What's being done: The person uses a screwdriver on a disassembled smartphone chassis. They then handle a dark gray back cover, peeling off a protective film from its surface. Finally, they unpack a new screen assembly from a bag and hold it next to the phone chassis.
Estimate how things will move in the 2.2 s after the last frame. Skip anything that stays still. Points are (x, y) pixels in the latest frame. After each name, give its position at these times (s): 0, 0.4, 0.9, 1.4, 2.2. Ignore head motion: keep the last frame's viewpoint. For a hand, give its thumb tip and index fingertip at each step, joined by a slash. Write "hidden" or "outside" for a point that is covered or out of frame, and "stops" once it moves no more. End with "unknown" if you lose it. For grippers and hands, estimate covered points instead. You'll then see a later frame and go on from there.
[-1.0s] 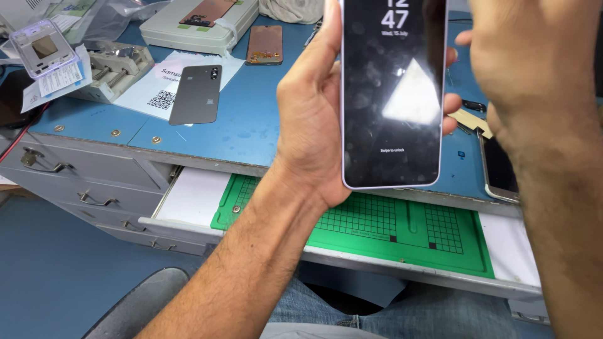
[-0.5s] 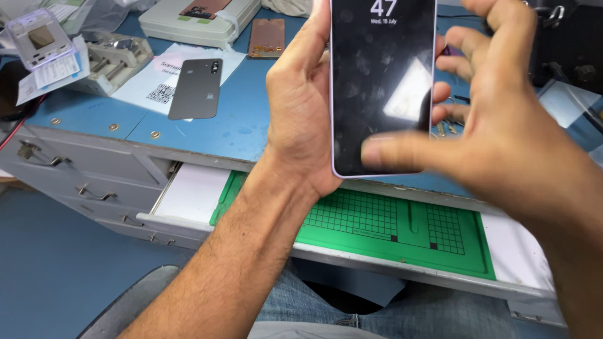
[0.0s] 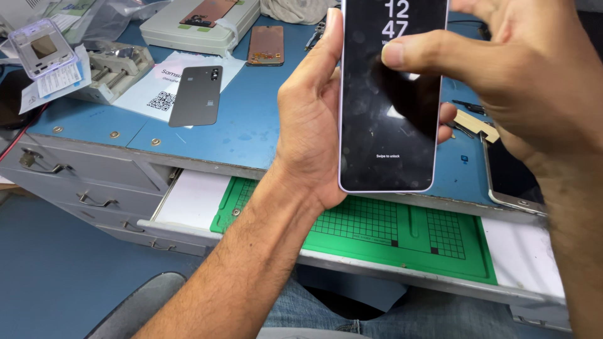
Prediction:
lavender-framed smartphone: (392, 88) (392, 84) (385, 78) (383, 77) (370, 77)
left hand: (325, 15)/(423, 44) (325, 11)/(415, 44) (320, 17)/(404, 34) (314, 15)/(409, 35) (306, 20)/(401, 35)
right hand: (414, 41)/(410, 25) (418, 43)/(417, 15) (420, 90)/outside (409, 119)/(437, 58) (413, 105)/(430, 58)

